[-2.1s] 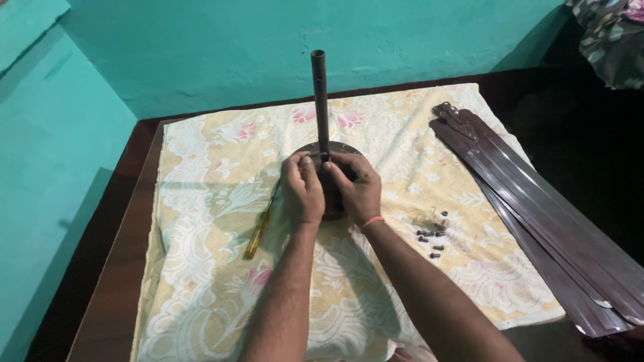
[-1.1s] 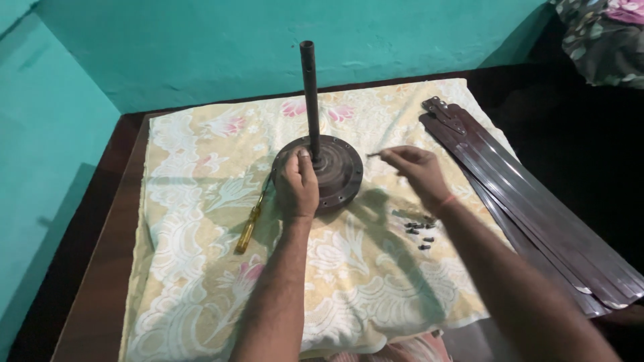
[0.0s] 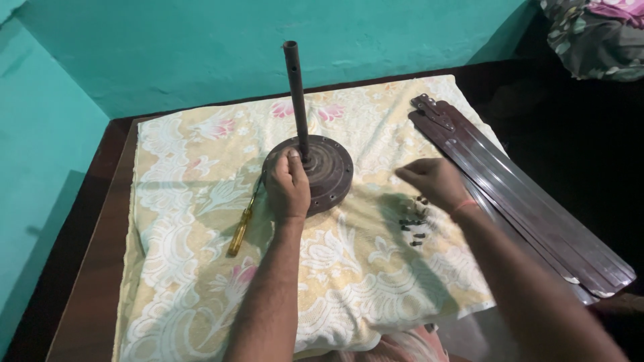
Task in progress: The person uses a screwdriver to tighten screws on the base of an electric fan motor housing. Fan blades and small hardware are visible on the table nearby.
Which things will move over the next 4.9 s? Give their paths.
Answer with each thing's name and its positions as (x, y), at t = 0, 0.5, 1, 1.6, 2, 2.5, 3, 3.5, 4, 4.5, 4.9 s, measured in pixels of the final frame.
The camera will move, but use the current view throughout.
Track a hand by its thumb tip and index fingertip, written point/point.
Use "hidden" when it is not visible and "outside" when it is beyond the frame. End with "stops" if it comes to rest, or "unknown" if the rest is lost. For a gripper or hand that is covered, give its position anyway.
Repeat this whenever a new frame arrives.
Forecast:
yellow-handled screwdriver: (245, 217) (245, 217) (245, 220) (230, 200) (272, 127) (355, 122) stops
left hand: (294, 151)/(298, 152) (295, 152)/(297, 151) (259, 187)/(247, 184) (224, 207)/(220, 192) (260, 120)/(242, 78) (348, 118)/(344, 75) (347, 118)/(350, 75) (353, 113)/(353, 73) (353, 112)/(355, 69) (349, 102)/(357, 66) (357, 105)/(363, 76)
right hand: (400, 176)/(402, 176) (357, 161)/(353, 157) (359, 163)/(352, 160) (359, 163)/(354, 160) (358, 167)/(351, 160) stops

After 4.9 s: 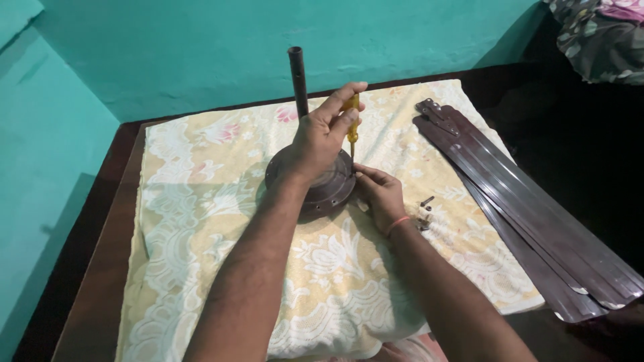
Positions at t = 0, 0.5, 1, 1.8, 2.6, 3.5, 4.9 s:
left hand: (356, 111)/(362, 83) (366, 116)/(372, 84) (346, 117)/(352, 82) (360, 116)/(367, 83) (359, 114)/(361, 79) (356, 117)/(363, 80) (369, 117)/(363, 84)

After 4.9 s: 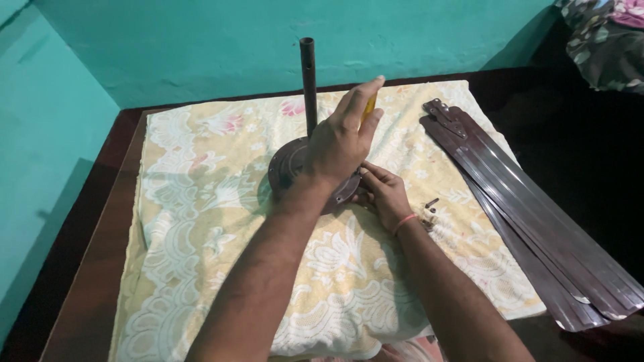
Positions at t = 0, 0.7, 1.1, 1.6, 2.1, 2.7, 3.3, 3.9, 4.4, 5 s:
yellow-handled screwdriver: (367, 119) (367, 125) (362, 126) (352, 128) (311, 110) (275, 117) (290, 119) (308, 130) (313, 132) (325, 131)
left hand: (381, 114)/(378, 80) (372, 115)/(385, 78) (372, 112)/(373, 74) (371, 123)/(352, 82) (317, 108)/(307, 65) (278, 112)/(261, 69) (297, 113)/(282, 73) (315, 118)/(296, 78) (324, 119)/(303, 79) (338, 125)/(316, 83)
right hand: (364, 170)/(355, 163) (361, 182)/(351, 164) (360, 182)/(352, 166) (361, 179)/(352, 165) (353, 183)/(352, 163) (361, 169)/(363, 167) stops

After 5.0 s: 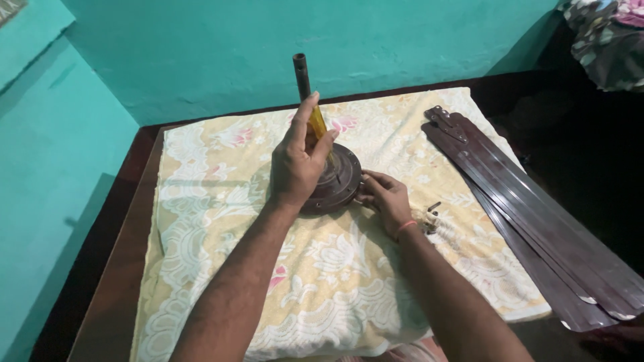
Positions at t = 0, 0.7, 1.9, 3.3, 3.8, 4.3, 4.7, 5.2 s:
yellow-handled screwdriver: (323, 140) (335, 137) (348, 137) (358, 131) stops
left hand: (336, 134)/(313, 95) (343, 130)/(322, 94) (364, 134)/(346, 93) (366, 120)/(363, 86) (357, 117)/(355, 88) (355, 107)/(357, 87) stops

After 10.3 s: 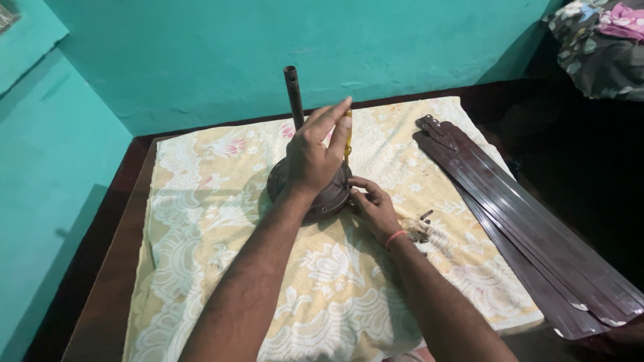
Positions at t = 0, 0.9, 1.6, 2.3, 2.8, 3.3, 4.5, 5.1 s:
small dark screw: (348, 182) (350, 183) (351, 183) (350, 182) (351, 184) (350, 184) (348, 182) (367, 212)
right hand: (354, 191)/(348, 182) (355, 191)/(349, 182) (354, 191)/(349, 182) (354, 191)/(348, 182) (354, 191)/(349, 181) (354, 192)/(349, 183) (350, 187)/(349, 183) (370, 219)/(368, 217)

